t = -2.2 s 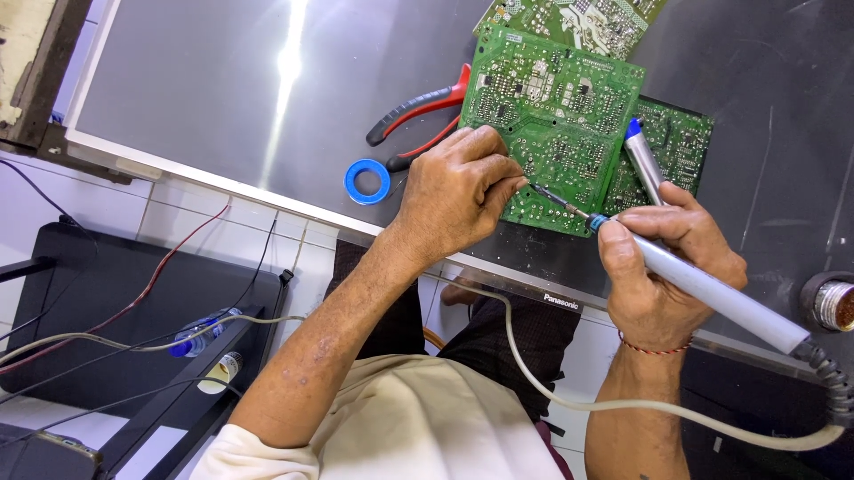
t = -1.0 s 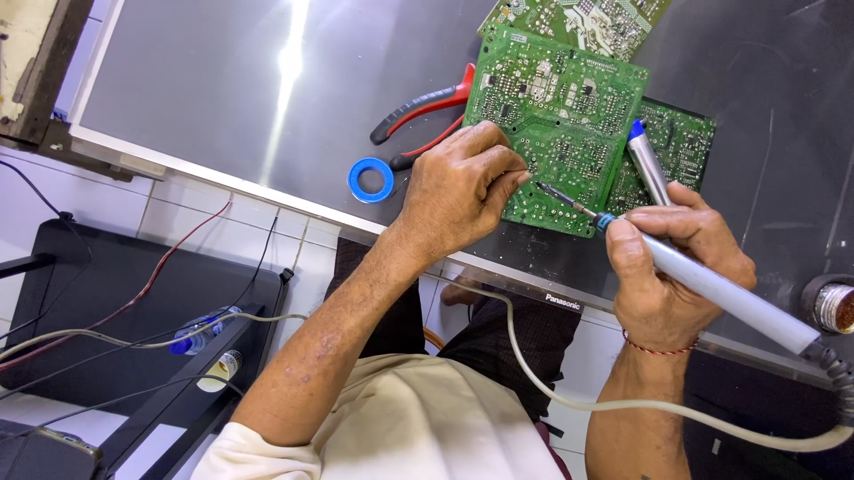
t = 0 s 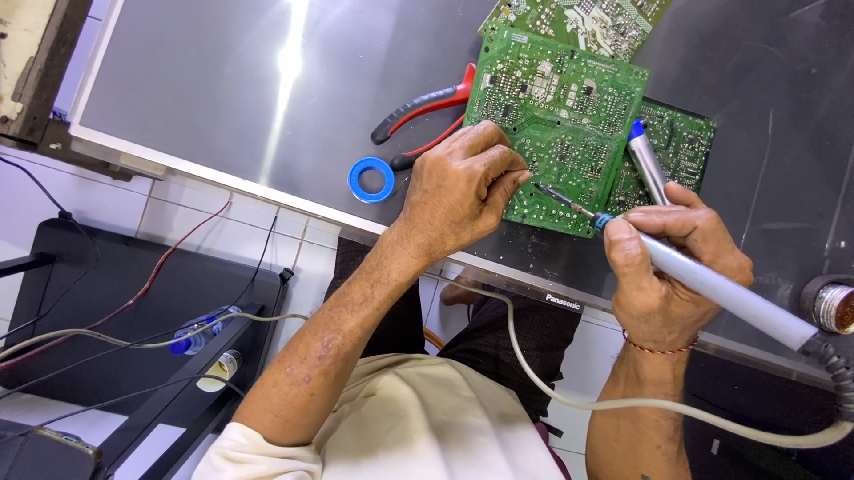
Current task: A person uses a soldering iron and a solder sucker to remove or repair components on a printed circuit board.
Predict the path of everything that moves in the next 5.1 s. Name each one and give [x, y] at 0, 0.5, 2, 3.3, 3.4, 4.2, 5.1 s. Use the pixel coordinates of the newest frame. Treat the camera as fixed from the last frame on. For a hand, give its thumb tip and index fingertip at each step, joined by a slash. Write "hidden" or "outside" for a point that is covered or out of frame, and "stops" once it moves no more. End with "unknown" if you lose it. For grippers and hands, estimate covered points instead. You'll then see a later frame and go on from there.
soldering iron with grey-blue handle: [674, 263] [672, 264] [710, 313] [695, 301] [682, 273] [655, 242] [629, 289]
short piece of solder wire: [532, 176] [533, 177] hidden [511, 137] [511, 139] [511, 173] [510, 174]
left hand: [527, 169]/[516, 172] [529, 170]/[517, 173] [508, 141]/[499, 148] [496, 143]/[492, 143] [497, 144]/[493, 142] [502, 172]/[498, 166] [503, 174]/[496, 172]
right hand: [622, 219]/[633, 223] [622, 220]/[633, 224] [688, 286]/[697, 282] [667, 265]/[676, 264] [653, 242]/[664, 241] [632, 218]/[644, 223] [608, 253]/[627, 266]

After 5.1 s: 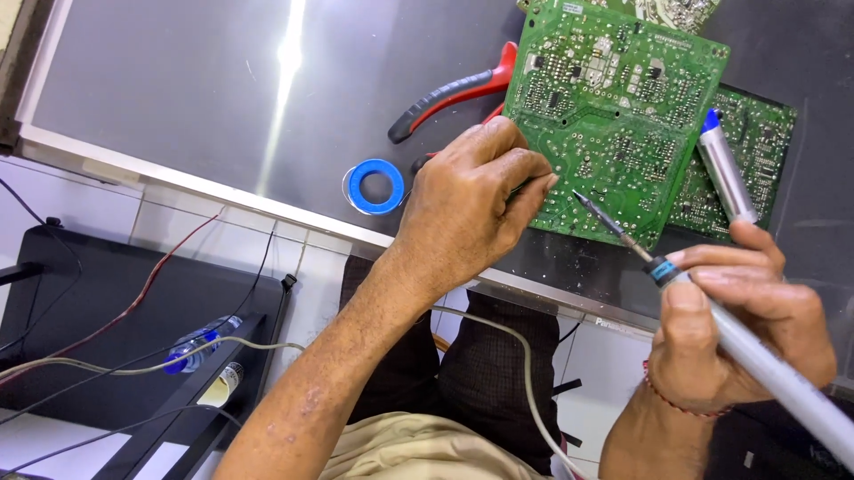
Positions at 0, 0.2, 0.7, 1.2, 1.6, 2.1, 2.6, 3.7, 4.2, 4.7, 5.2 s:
soldering iron with grey-blue handle: [718, 323] [723, 312] [721, 301] [720, 301] [719, 302] [718, 305] [722, 309] [720, 308] [722, 309] [721, 307] [740, 323]
right hand: [688, 276]/[712, 292] [693, 271]/[717, 284] [685, 263]/[708, 270] [681, 258]/[707, 272] [679, 257]/[706, 272] [675, 259]/[701, 270] [679, 260]/[703, 269] [677, 258]/[701, 267] [678, 262]/[704, 271] [678, 259]/[702, 268] [705, 276]/[726, 289]

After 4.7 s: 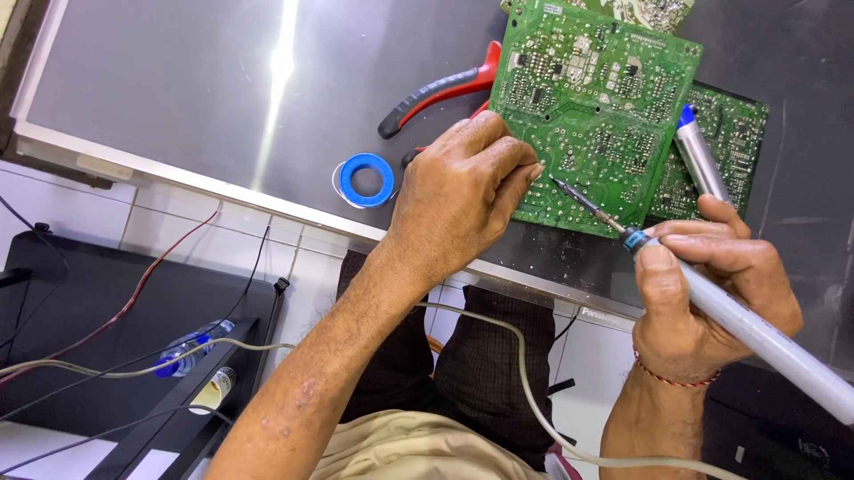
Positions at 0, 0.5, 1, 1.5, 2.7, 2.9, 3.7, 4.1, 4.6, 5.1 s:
soldering iron with grey-blue handle: [698, 288] [717, 304] [723, 306] [711, 296] [697, 282] stops
left hand: [538, 164]/[526, 166] [545, 161]/[529, 158] [531, 148]/[520, 150] [523, 150]/[521, 144] [521, 160]/[514, 156] stops
right hand: [657, 244]/[680, 252] [683, 260]/[703, 272] [691, 262]/[708, 271] [674, 247]/[691, 254] [659, 232]/[679, 238] [658, 231]/[675, 237] stops

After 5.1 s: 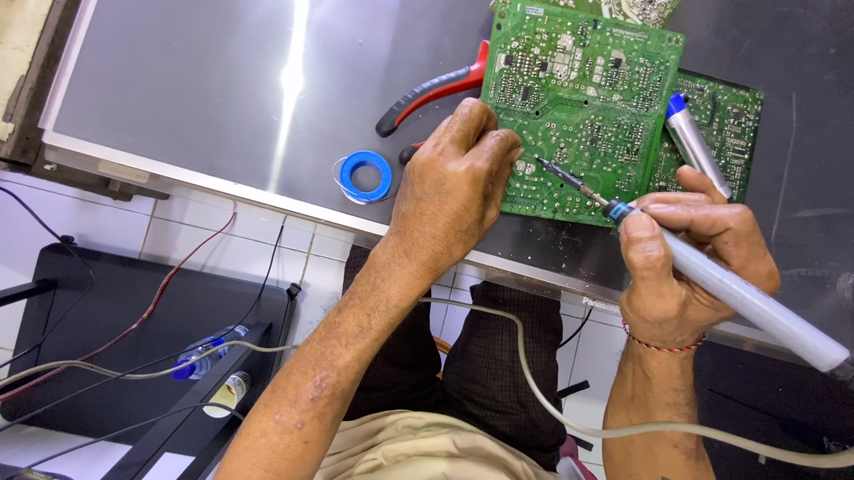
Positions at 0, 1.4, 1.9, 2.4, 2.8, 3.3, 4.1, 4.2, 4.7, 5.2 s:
soldering iron with grey-blue handle: [687, 260] [688, 258] [690, 259] [690, 259] [691, 257] [698, 234] [693, 237] [692, 237] [698, 238] [718, 169]
right hand: [643, 213]/[661, 216] [643, 212]/[660, 214] [644, 210]/[663, 213] [645, 211]/[664, 217] [647, 208]/[663, 214] [656, 189]/[670, 193] [649, 193]/[666, 197] [649, 193]/[663, 197] [653, 192]/[670, 196] [683, 150]/[698, 147]

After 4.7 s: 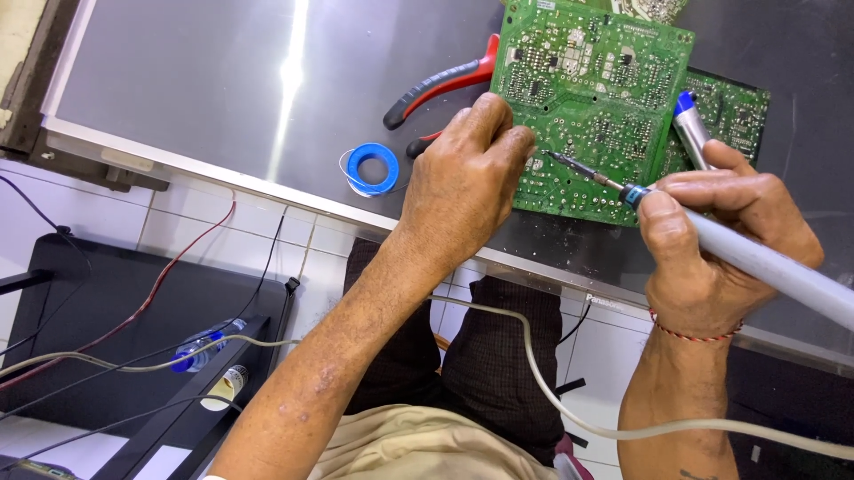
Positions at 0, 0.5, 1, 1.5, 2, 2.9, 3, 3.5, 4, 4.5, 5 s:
soldering iron with grey-blue handle: [707, 235] [727, 167] [722, 149] [722, 150] [722, 153] [724, 156] [723, 156] [744, 217] [701, 280] [694, 275] [687, 274]
short piece of solder wire: hidden hidden hidden hidden hidden hidden hidden hidden [536, 124] [529, 138] [539, 162]
left hand: [526, 144]/[514, 149] [527, 145]/[513, 145] [511, 141]/[511, 149] [503, 141]/[511, 151] [508, 142]/[511, 150] [517, 142]/[511, 150] [515, 142]/[511, 149] [524, 134]/[521, 129] [515, 133]/[520, 124] [512, 136]/[516, 128] [529, 159]/[511, 157]
right hand: [663, 189]/[679, 193] [692, 147]/[707, 145] [694, 134]/[699, 135] [691, 135]/[699, 138] [692, 132]/[698, 136] [692, 139]/[700, 140] [689, 139]/[697, 139] [732, 190]/[743, 191] [678, 244]/[686, 242] [668, 244]/[677, 236] [662, 238]/[675, 235]

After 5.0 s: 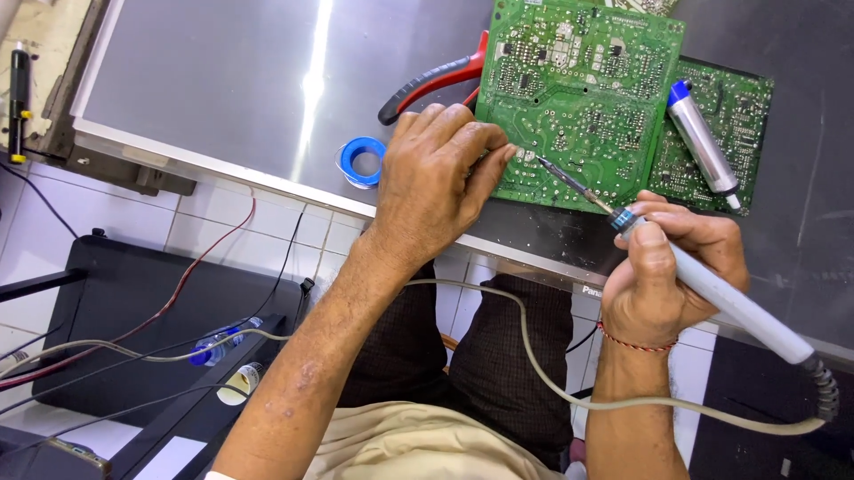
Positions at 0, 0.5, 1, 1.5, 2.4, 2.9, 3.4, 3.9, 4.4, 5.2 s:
right hand: [652, 226]/[666, 223] [636, 223]/[652, 220] stops

